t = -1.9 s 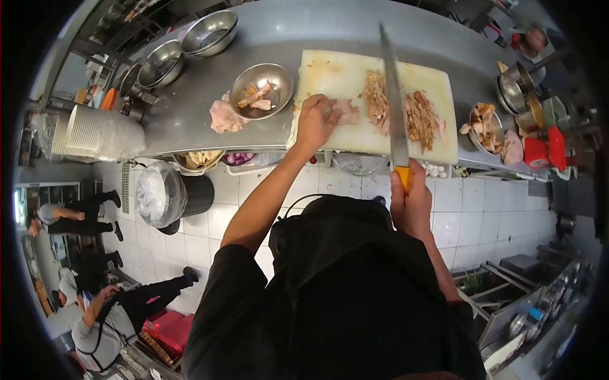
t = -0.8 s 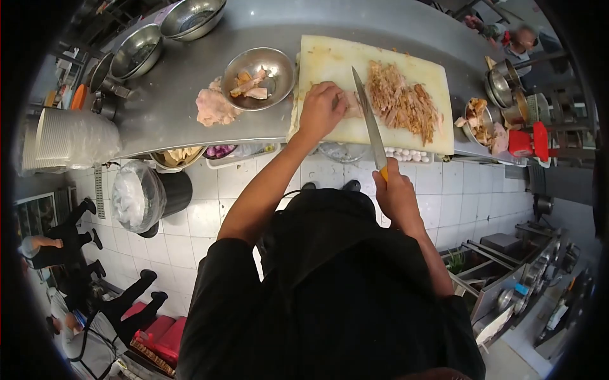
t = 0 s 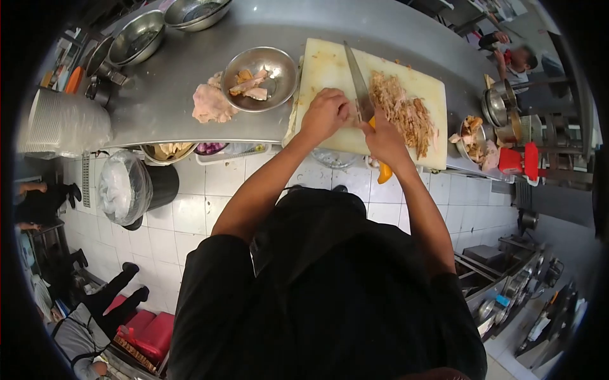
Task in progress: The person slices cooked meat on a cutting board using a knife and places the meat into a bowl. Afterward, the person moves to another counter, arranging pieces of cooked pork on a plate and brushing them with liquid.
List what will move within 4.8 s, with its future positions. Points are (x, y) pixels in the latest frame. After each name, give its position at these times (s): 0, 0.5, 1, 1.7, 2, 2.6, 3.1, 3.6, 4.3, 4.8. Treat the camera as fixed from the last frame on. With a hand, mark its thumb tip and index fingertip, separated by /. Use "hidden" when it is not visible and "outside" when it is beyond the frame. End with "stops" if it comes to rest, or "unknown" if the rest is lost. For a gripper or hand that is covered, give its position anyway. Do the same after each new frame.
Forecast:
large knife with orange handle: (366, 109) (359, 112) (362, 107) (364, 121) (361, 117) (369, 114) (357, 117) (363, 119) (361, 126) (356, 108)
right hand: (362, 121)/(373, 118) (356, 118)/(366, 117) (359, 109)/(366, 111) (362, 126)/(366, 123) (359, 119)/(364, 112) (365, 113)/(370, 109) (353, 124)/(361, 114) (357, 117)/(366, 113) (358, 125)/(364, 121) (353, 114)/(362, 105)

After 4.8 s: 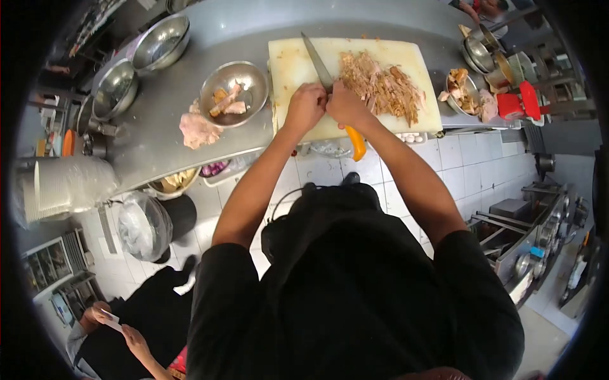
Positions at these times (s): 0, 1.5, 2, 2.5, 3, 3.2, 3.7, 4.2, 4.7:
large knife with orange handle: (332, 94) (499, 153) (500, 146) (493, 132) (481, 126) (463, 124) (397, 126) (360, 136) (363, 128)
cooked chicken drumstick: hidden (461, 75) (445, 69) (459, 59) (395, 61) (341, 72) (303, 105) (315, 104) (316, 105)
left hand: (324, 98)/(326, 94) (470, 82)/(465, 65) (452, 70)/(448, 62) (472, 56)/(463, 48) (404, 55)/(400, 45) (354, 65)/(346, 56) (298, 101)/(290, 95) (306, 95)/(306, 89) (308, 94)/(306, 88)
right hand: (330, 100)/(338, 89) (497, 160)/(494, 163) (499, 153)/(497, 157) (493, 141)/(491, 145) (484, 140)/(483, 142) (470, 142)/(469, 140) (415, 144)/(413, 139) (373, 152)/(375, 143) (367, 138)/(371, 130)

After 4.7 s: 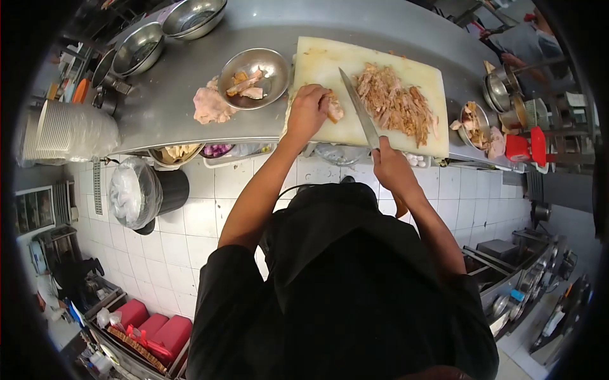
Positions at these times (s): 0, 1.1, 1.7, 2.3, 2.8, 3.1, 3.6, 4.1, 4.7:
large knife with orange handle: (373, 139) (376, 144) (392, 151) (428, 172) (471, 171) (474, 175) (484, 180) (488, 177) (477, 144)
cooked chicken drumstick: (332, 107) (328, 107) (247, 73) (249, 78) stops
left hand: (327, 94)/(327, 88) (327, 96)/(328, 84) (253, 65)/(246, 48) (355, 94)/(354, 88) (447, 94)/(445, 85) (497, 129)/(497, 121) (507, 124)/(507, 117) (508, 118)/(507, 111) (434, 96)/(429, 87)
right hand: (375, 149)/(380, 143) (379, 158)/(384, 150) (387, 165)/(389, 159) (403, 172)/(396, 165) (450, 172)/(445, 167) (453, 180)/(450, 173) (464, 185)/(461, 176) (469, 183)/(464, 174) (461, 161)/(460, 145)

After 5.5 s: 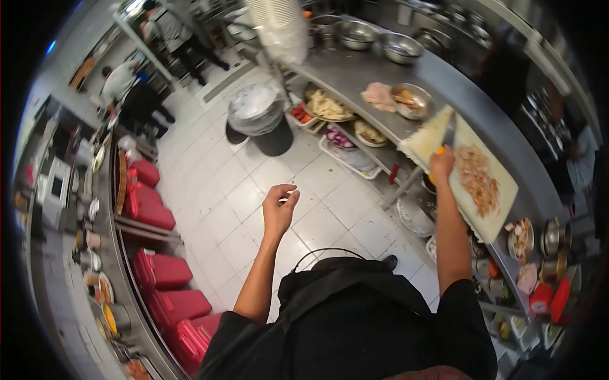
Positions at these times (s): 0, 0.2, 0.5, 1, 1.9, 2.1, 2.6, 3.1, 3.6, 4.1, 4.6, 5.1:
large knife with orange handle: (444, 145) (438, 143) (433, 177) stops
white plate of pork pieces: (103, 288) (103, 288) (103, 288) (103, 288) (103, 288) (103, 288) (107, 287) (118, 275) (135, 318) (138, 332) stops
slab of cooked pork belly: hidden hidden hidden (101, 295) (101, 295) (101, 295) (101, 291) (109, 279) (128, 324) (129, 339) (123, 339) (123, 341)
left hand: (295, 190)/(293, 187) (249, 215)/(246, 210) (205, 243)/(204, 242) (167, 283)/(167, 284) (153, 355)/(154, 355) (131, 336)/(134, 335) (117, 323)/(122, 323) (129, 309)/(135, 308) (151, 330)/(154, 331) (152, 339)/(154, 340) (146, 340)/(148, 341) (146, 344)/(149, 345)
right hand: (435, 151)/(443, 143) (426, 140)/(434, 133) (307, 172)/(302, 166) (288, 193)/(290, 191) (93, 276)/(94, 272) (106, 272)/(108, 270) (111, 273)/(113, 273) (121, 256)/(122, 258) (135, 297)/(137, 301) (119, 313)/(123, 313) (105, 331)/(105, 329) (125, 357)/(127, 356)

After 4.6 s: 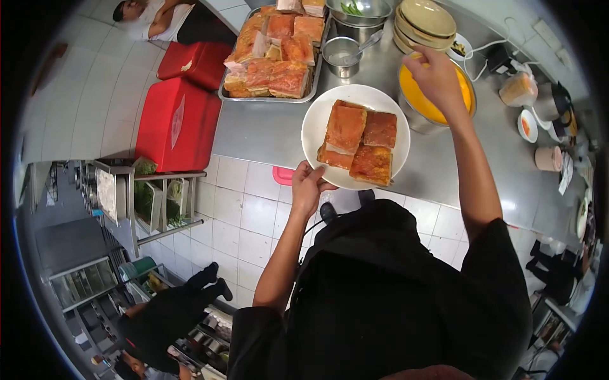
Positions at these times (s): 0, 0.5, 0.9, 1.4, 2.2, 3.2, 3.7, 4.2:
white plate of pork pieces: (356, 137) (356, 126) stops
slab of cooked pork belly: (345, 128) (344, 116) (346, 114) (346, 114) (346, 114) (350, 109) (348, 106) (317, 113)
basting brush with clear handle: (365, 45) (348, 41) (366, 46) (360, 39) (384, 102) (366, 35) stops
steel bowl with green chilies: (359, 8) (359, 8) (359, 8) (359, 8) (359, 8) (357, 7) outside (280, 8)
left hand: (322, 164)/(324, 158) (319, 148)/(320, 140) (287, 196)/(282, 190) (281, 220)/(276, 216) (265, 207)/(258, 203) (365, 123)/(333, 88) (359, 119)/(330, 89) (307, 108)/(309, 104)
right hand: (406, 55)/(414, 49) (334, 31)/(338, 34) (374, 15)/(372, 19) (358, 18)/(361, 18) (391, 78)/(391, 80) (367, 5)/(368, 14) outside (366, 10)/(365, 9)

